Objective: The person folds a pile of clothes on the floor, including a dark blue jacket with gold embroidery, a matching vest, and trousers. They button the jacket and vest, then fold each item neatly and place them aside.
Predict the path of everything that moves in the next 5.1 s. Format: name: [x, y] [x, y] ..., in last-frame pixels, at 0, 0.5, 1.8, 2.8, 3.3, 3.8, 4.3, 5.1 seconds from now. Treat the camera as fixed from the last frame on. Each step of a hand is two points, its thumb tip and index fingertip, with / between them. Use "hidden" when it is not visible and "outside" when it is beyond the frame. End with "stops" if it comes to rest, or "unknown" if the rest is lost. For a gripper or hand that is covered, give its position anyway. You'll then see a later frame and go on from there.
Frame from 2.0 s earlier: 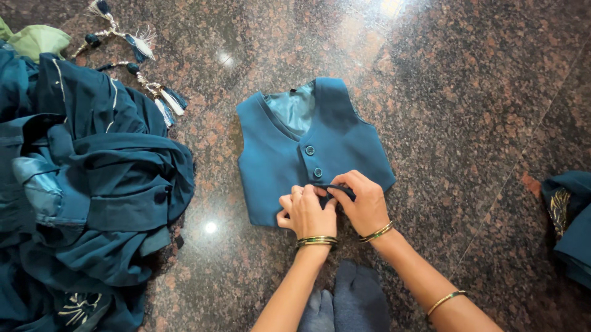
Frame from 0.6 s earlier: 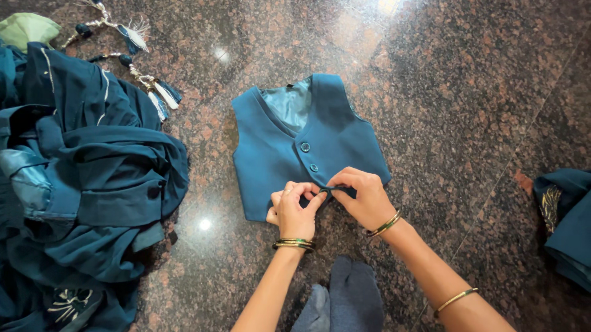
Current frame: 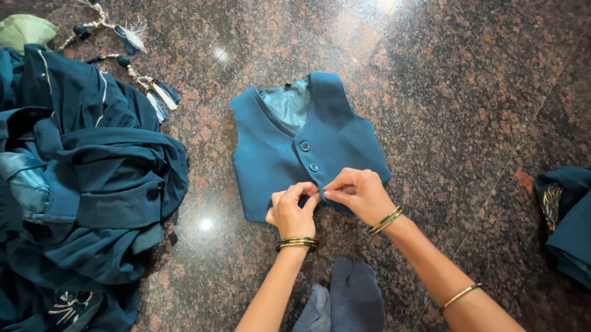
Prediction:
teal buttoned vest: [308, 150] [308, 149] [300, 162] [311, 169] [307, 170] [307, 168] [291, 167] [256, 175]
left hand: [319, 196]/[315, 192] [318, 187]/[309, 187] [241, 179]/[221, 185] [251, 144]/[243, 121] [283, 147]/[272, 103] [304, 187]/[294, 143] [312, 208]/[308, 169] [234, 182]/[203, 176]
right hand: [328, 193]/[328, 189] [323, 194]/[326, 188] [364, 158]/[375, 158] [350, 116]/[355, 114] [333, 129]/[319, 97] [330, 170]/[354, 130] [327, 164]/[342, 160] [269, 195]/[289, 146]

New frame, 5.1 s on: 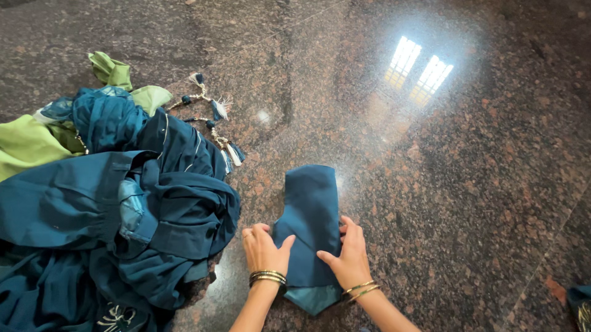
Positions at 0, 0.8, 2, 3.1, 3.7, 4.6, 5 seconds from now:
teal buttoned vest: [310, 235] [376, 229] outside hidden hidden hidden hidden
teal trousers: [83, 203] [83, 203] [83, 203] [83, 203] [83, 203] [123, 250] outside
left hand: [290, 238]/[265, 229] [357, 230]/[342, 192] outside [381, 264]/[373, 235] [100, 277]/[85, 272] unknown
right hand: [320, 255]/[342, 214] [390, 255]/[403, 198] outside [408, 254]/[438, 223] [176, 289]/[162, 251] outside outside

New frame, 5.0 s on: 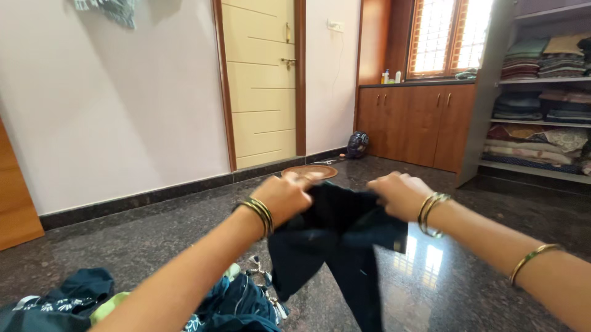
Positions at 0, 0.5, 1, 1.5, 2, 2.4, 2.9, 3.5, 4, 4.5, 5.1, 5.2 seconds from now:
teal trousers: [340, 240] [336, 195] [341, 226] [386, 248] [376, 269] [375, 274] [391, 272] [388, 272] [386, 275] [392, 279] [393, 282] [393, 285]
left hand: [295, 200]/[297, 202] [273, 172]/[284, 167] [295, 203]/[312, 201] [364, 220]/[391, 209] [360, 230]/[375, 220] [365, 217]/[369, 236] [376, 256]/[374, 244] [399, 243]/[402, 244] [395, 252]/[405, 244] [400, 234]/[401, 233] [417, 246]/[419, 242] [418, 247]/[420, 244]
right hand: [386, 194]/[372, 185] [381, 162]/[367, 150] [388, 199]/[386, 188] [406, 233]/[411, 204] [431, 277]/[400, 255] [400, 260]/[398, 252] [415, 248]/[408, 242] [418, 241]/[416, 235] [430, 246]/[426, 239] [436, 248]/[430, 240] stops

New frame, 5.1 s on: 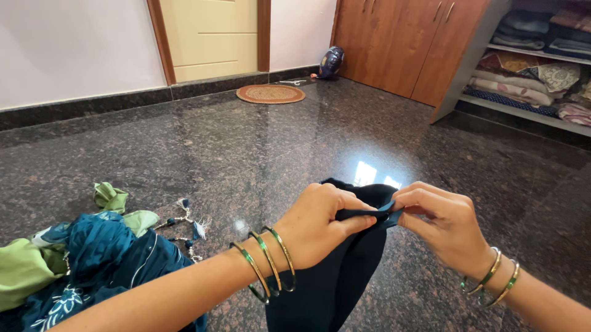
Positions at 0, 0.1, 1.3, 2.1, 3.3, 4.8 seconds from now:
teal trousers: [328, 272] [328, 275] [312, 287] [312, 289] [316, 293] [302, 306]
left hand: [372, 223]/[376, 215] [373, 226]/[377, 218] [299, 212]/[295, 207] [287, 321]/[280, 306] [288, 282]/[286, 274] outside
right hand: [396, 215]/[394, 206] [395, 220]/[392, 210] [357, 219]/[358, 206] outside/[303, 309] [311, 276]/[307, 271] [294, 313]/[301, 306]

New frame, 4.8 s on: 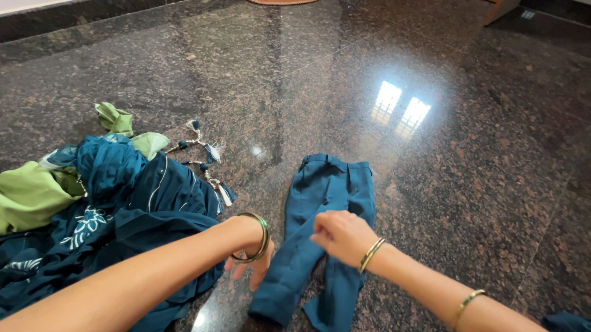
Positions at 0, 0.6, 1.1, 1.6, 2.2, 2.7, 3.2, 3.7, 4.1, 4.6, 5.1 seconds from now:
teal trousers: [323, 235] [326, 229] [316, 204] [324, 218] [306, 189] [390, 148] [367, 152] [409, 132] [414, 146] [410, 144] [397, 143]
left hand: [250, 290]/[249, 279] [324, 192]/[320, 195] [319, 132]/[327, 144] [355, 158]/[357, 150] [311, 113]/[291, 92] [280, 112]/[321, 117] [352, 78]/[336, 47] [374, 92]/[311, 68] [404, 89]/[400, 86] [385, 148]/[378, 106] [383, 80]/[359, 77]
right hand: [314, 241]/[322, 234] [351, 200]/[360, 190] [327, 180]/[334, 155] [354, 176]/[366, 133] [379, 225]/[362, 173] [447, 107]/[464, 90] [481, 80]/[500, 77] [466, 65]/[471, 55] [481, 70]/[486, 65] [490, 102]/[503, 94] [494, 84]/[508, 85]

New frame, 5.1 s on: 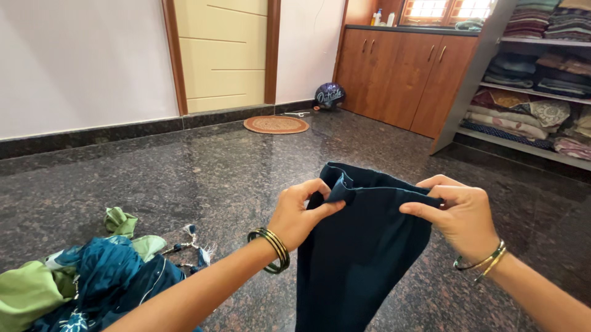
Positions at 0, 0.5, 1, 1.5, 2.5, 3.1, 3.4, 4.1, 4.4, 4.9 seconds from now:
teal trousers: [358, 244] [360, 246] [367, 251] [334, 262] [363, 278] outside outside outside outside outside
left hand: [342, 206]/[329, 203] [342, 198]/[330, 194] [338, 196]/[337, 186] [352, 202]/[351, 194] outside/[295, 330] outside outside outside outside outside
right hand: [407, 209]/[415, 209] [399, 207]/[422, 216] [400, 204]/[418, 204] [356, 240]/[357, 192] [411, 197]/[402, 203] outside outside outside outside outside

